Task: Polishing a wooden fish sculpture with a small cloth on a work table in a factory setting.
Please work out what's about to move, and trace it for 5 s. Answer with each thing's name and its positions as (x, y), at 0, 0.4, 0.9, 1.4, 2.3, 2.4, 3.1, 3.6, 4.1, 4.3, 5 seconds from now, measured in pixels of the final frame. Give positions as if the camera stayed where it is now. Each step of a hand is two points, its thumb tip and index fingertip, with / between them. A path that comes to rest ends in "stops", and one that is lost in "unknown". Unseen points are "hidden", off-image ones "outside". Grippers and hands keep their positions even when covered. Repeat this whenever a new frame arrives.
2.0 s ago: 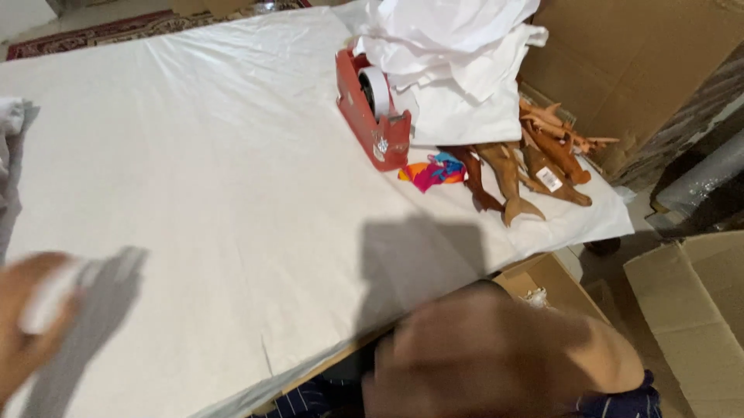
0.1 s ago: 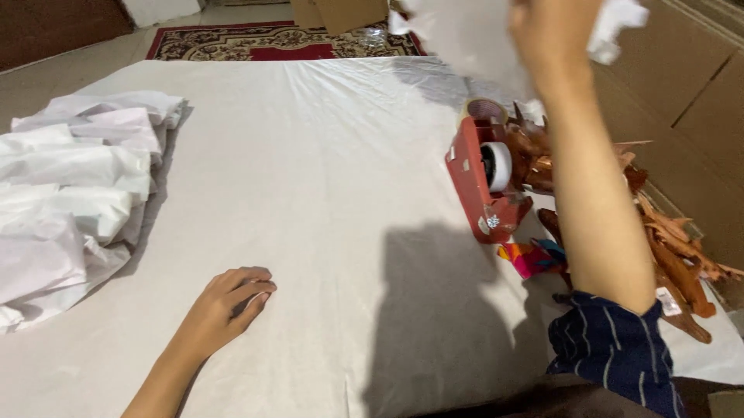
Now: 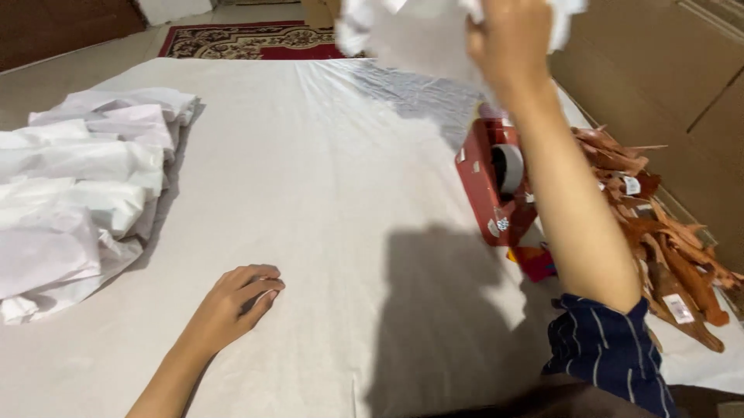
white wrapping paper sheets: (439, 33) (316, 116) (320, 131) (328, 133) stops
dark reddish wooden fish sculpture: (573, 246) (573, 246) (573, 246) (573, 246) (575, 249) (575, 247) (420, 299) (423, 300) (422, 298) (422, 302) (424, 319)
small multicoloured cloth: (534, 262) (534, 262) (534, 262) (534, 262) (534, 262) (534, 262) (534, 262) (541, 255) (522, 264) (520, 276) (522, 285)
left hand: (272, 295)/(281, 290) (272, 297)/(281, 293) (272, 295)/(280, 293) (271, 294)/(280, 289) (280, 301)/(289, 297) (280, 302)/(289, 297) (279, 304)/(289, 300) (298, 299)/(300, 294) (405, 340)/(386, 291) (398, 335)/(393, 299) (400, 355)/(391, 314)
right hand: (459, 30)/outside (439, 124)/(418, 128) (372, 142)/(366, 118) (372, 154)/(376, 121) (583, 244)/(593, 245) (586, 240)/(593, 250) (432, 311)/(421, 301) (530, 268)/(531, 245) (524, 271)/(521, 263) (520, 281)/(519, 274) (522, 283)/(522, 273)

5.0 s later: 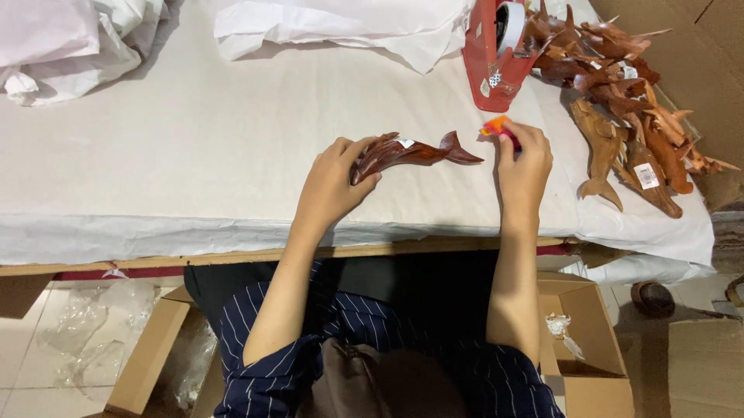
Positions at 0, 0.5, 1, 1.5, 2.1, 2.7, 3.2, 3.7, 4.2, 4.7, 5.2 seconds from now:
dark reddish wooden fish sculpture: (405, 152) (396, 151) (393, 156) (401, 156) (404, 155) (402, 153) (399, 156) (391, 151) (391, 150) (391, 142) (408, 157)
small multicoloured cloth: (501, 130) (419, 140) (409, 154) (434, 164) (446, 154) (455, 149) (485, 142) (387, 151) (421, 152) (433, 153) (371, 157)
left hand: (378, 179)/(374, 142) (380, 177)/(379, 145) (377, 176)/(379, 146) (374, 176)/(377, 146) (380, 175)/(379, 145) (376, 172)/(376, 142) (362, 172)/(365, 140) (356, 172)/(360, 129) (365, 168)/(365, 137) (361, 160)/(358, 136) (364, 172)/(354, 132)
right hand: (503, 134)/(504, 122) (421, 156)/(416, 139) (413, 159)/(408, 140) (430, 169)/(431, 150) (453, 159)/(452, 149) (460, 156)/(457, 146) (495, 146)/(496, 124) (381, 167)/(371, 148) (420, 154)/(412, 140) (436, 165)/(431, 142) (372, 172)/(369, 148)

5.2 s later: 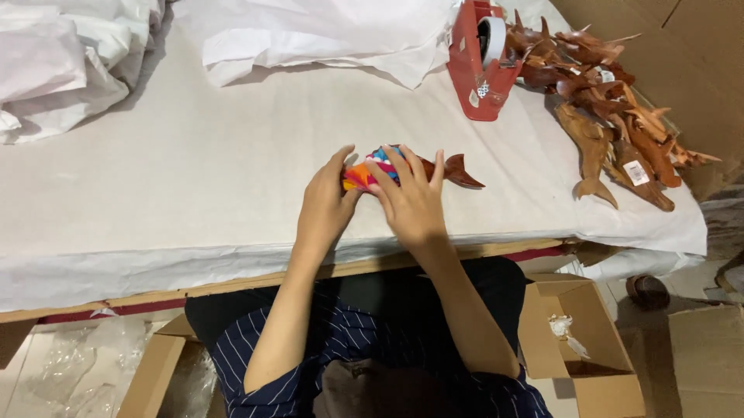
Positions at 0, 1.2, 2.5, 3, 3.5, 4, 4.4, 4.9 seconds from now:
small multicoloured cloth: (372, 172) (468, 151) (470, 146) (470, 146) (470, 146) (470, 146) (467, 146) (464, 152)
left hand: (365, 188)/(353, 149) (370, 187)/(365, 156) (381, 194)/(386, 166) (312, 201)/(311, 190) (198, 403)/(185, 406) (175, 378)/(166, 377) (326, 226)/(316, 201) (372, 201)/(376, 169)
right hand: (372, 186)/(368, 163) (472, 148)/(469, 138) (434, 187)/(437, 167) (434, 188)/(437, 168) (432, 188)/(434, 169) (434, 187)/(437, 165) (481, 154)/(467, 149) (489, 154)/(482, 136)

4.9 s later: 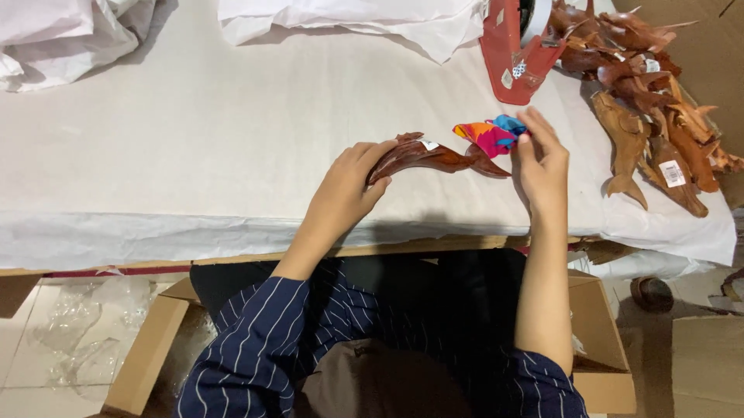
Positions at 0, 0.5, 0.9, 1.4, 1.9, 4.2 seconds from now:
right hand: (519, 140)/(513, 119) (633, 209)/(665, 198) (543, 333)/(572, 338) (580, 309)/(586, 310) (521, 149)/(474, 128) (474, 161)/(463, 134)

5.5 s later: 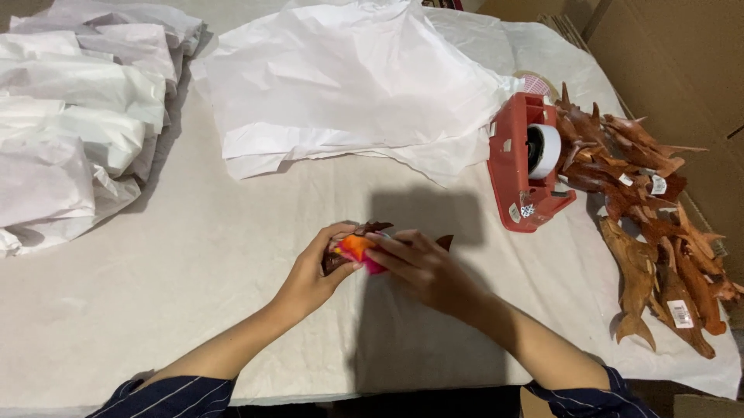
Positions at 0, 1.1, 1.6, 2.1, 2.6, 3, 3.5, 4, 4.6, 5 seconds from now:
dark reddish wooden fish sculpture: (378, 247) (382, 255) (362, 302) (346, 272) (350, 285) (361, 293) (360, 287) (365, 290) (366, 282) (374, 294)
small multicoloured cloth: (362, 252) (414, 218) (373, 291) (385, 272) (340, 313) (330, 346) (355, 314) (392, 288) (419, 241) (408, 279)
left hand: (362, 269)/(355, 228) (361, 271)/(345, 232) (369, 327)/(340, 256) (361, 291)/(344, 247) (357, 314)/(360, 268) (367, 305)/(372, 269) (377, 311)/(366, 265) (376, 308)/(367, 264) (376, 302)/(369, 241) (378, 311)/(379, 257)
right hand: (385, 269)/(369, 256) (431, 237)/(422, 223) (398, 293)/(391, 275) (408, 292)/(388, 265) (373, 342)/(350, 319) (365, 350)/(346, 337) (371, 323)/(363, 315) (390, 297)/(395, 284) (441, 247)/(436, 232) (407, 275)/(400, 267)

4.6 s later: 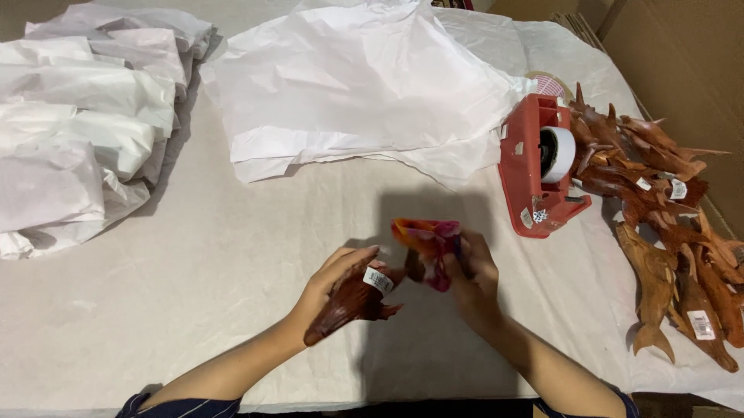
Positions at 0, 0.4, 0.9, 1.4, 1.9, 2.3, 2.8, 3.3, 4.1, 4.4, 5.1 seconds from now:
dark reddish wooden fish sculpture: (372, 288) (380, 300) (382, 289) (386, 301) (370, 273) (352, 266) (370, 283) (384, 299) (386, 305) (387, 309) (381, 297)
small multicoloured cloth: (427, 246) (415, 286) (416, 277) (385, 273) (421, 248) (416, 260) (424, 262) (403, 305) (431, 291) (418, 290) (462, 236)
left hand: (382, 309)/(375, 247) (384, 319)/(385, 264) (384, 308)/(374, 267) (383, 309)/(384, 274) (354, 270)/(370, 241) (341, 251)/(363, 241) (362, 278)/(384, 261) (376, 294)/(394, 283) (381, 299)/(403, 288) (383, 304)/(405, 292) (369, 301)/(396, 293)
right hand: (449, 253)/(444, 237) (414, 282)/(407, 274) (418, 277)/(409, 266) (402, 284)/(378, 272) (420, 258)/(411, 228) (411, 271)/(415, 248) (425, 264)/(428, 245) (402, 308)/(394, 293) (427, 295)/(426, 287) (416, 286)/(404, 279) (461, 245)/(452, 223)

